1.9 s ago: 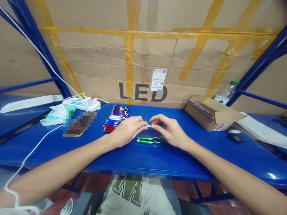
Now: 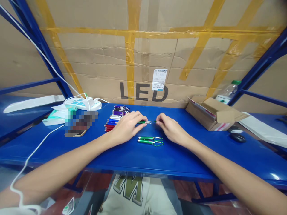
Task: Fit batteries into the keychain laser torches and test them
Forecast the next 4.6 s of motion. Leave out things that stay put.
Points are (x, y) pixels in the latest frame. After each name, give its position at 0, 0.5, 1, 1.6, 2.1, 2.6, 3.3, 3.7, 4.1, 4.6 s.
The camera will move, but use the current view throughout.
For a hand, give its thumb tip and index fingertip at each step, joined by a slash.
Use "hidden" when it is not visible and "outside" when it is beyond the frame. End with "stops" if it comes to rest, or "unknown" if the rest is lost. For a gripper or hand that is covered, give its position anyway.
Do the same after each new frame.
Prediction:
green end cap with carabiner: (156, 123) (156, 131) (157, 131) (157, 123) (160, 117) (165, 111) (156, 120) (151, 122) stops
right hand: (158, 121)/(158, 124) (154, 127)/(155, 129) (156, 129)/(158, 130) (157, 120)/(156, 123) (160, 112)/(159, 120) (166, 107)/(164, 113) (156, 117)/(152, 116) (153, 124)/(145, 120) (153, 122)/(151, 124) (153, 125)/(152, 124)

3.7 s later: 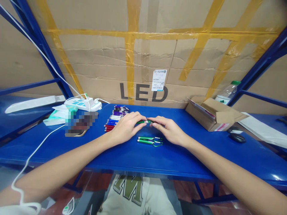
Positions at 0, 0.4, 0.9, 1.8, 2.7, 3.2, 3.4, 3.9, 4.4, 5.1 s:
green keychain laser torch: (142, 122) (142, 122) (142, 123) (144, 124) (144, 125) (146, 131) (148, 132) (149, 132) (147, 134) (143, 128)
green keychain laser torch: (145, 139) (145, 139) (145, 139) (145, 139) (145, 139) (145, 139) (145, 139) (145, 139) (145, 139) (143, 130)
green keychain laser torch: (145, 142) (145, 142) (145, 142) (145, 142) (145, 142) (145, 142) (145, 142) (145, 142) (145, 142) (143, 132)
green end cap with carabiner: (151, 122) (151, 122) (153, 122) (152, 124) (152, 124) (154, 131) (155, 131) (156, 132) (156, 134) hidden
left hand: (146, 124)/(146, 122) (145, 124)/(147, 122) (146, 125)/(148, 123) (148, 126)/(149, 124) (145, 127)/(144, 125) (146, 131)/(145, 131) (146, 132)/(146, 131) (147, 133)/(148, 131) (148, 145)/(152, 134) (145, 133)/(142, 128)
right hand: (152, 124)/(145, 121) (153, 123)/(150, 124) (153, 126)/(151, 125) (154, 127)/(152, 126) (155, 123)/(151, 125) (158, 127)/(157, 129) (159, 128)/(158, 131) (160, 127)/(160, 132) (160, 126)/(158, 129) (150, 134)/(149, 132)

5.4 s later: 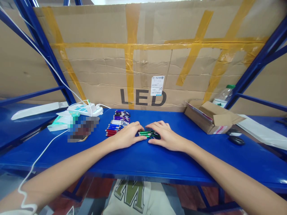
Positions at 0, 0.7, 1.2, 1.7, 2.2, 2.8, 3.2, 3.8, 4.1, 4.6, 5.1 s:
green keychain laser torch: (145, 132) (151, 133) stops
green keychain laser torch: (145, 134) (153, 136) (156, 136) (158, 136) stops
green keychain laser torch: (145, 136) (151, 138) (151, 132) (158, 121) (159, 123) (157, 126) (156, 124) (154, 129) stops
left hand: (147, 138)/(145, 133) (147, 128)/(146, 128) (129, 105)/(145, 111) (126, 104)/(144, 110) stops
right hand: (148, 141)/(145, 129) (154, 138)/(153, 135) (151, 131)/(151, 133) (155, 123)/(153, 122) (155, 124)/(154, 128) (153, 127)/(151, 128) (153, 127)/(152, 128) (152, 131)/(151, 134) stops

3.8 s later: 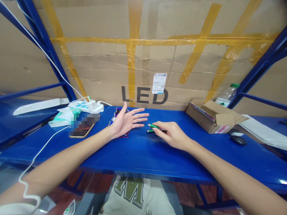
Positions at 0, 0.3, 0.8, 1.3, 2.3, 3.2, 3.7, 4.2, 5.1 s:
green keychain laser torch: (155, 127) (155, 127) (156, 127) (156, 126) (157, 126) (159, 124) (154, 133) (152, 138) (151, 141)
right hand: (153, 129)/(151, 132) (154, 129)/(152, 132) (155, 128)/(152, 130) (155, 128)/(153, 130) (155, 128)/(154, 131) (157, 125)/(156, 129) (152, 134)/(153, 138) (151, 142)/(151, 139) (159, 132)/(160, 134)

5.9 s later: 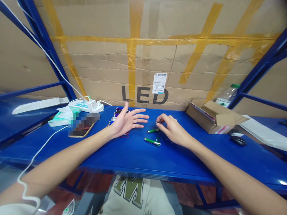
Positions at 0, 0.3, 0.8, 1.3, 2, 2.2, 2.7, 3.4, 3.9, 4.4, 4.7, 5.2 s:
green keychain laser torch: (161, 125) (162, 119) (160, 124) (159, 129) (158, 127) (158, 127) (158, 127) (157, 129) (159, 125) (160, 124) (158, 127) (161, 125)
right hand: (157, 124)/(157, 124) (160, 118)/(156, 118) (153, 126)/(153, 126) (152, 131)/(153, 132) (152, 128)/(152, 131) (153, 127)/(152, 131) (152, 127)/(153, 131) (151, 131)/(151, 132) (153, 125)/(153, 129) (153, 125)/(154, 129) (152, 128)/(153, 132) (154, 125)/(154, 128)

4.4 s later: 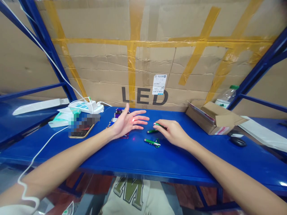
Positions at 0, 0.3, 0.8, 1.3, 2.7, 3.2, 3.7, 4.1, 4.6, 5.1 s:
green keychain laser torch: (160, 125) (158, 128) (160, 126) (158, 129) (159, 127) (159, 127) (158, 133) (157, 136) stops
right hand: (153, 126)/(154, 130) (152, 129)/(152, 133) (154, 126)/(154, 129) (152, 130)/(153, 134) (153, 127)/(155, 132) (153, 128)/(154, 132) (154, 135)/(155, 134) (153, 134)/(156, 135) (155, 131)/(151, 132) (157, 128)/(156, 130)

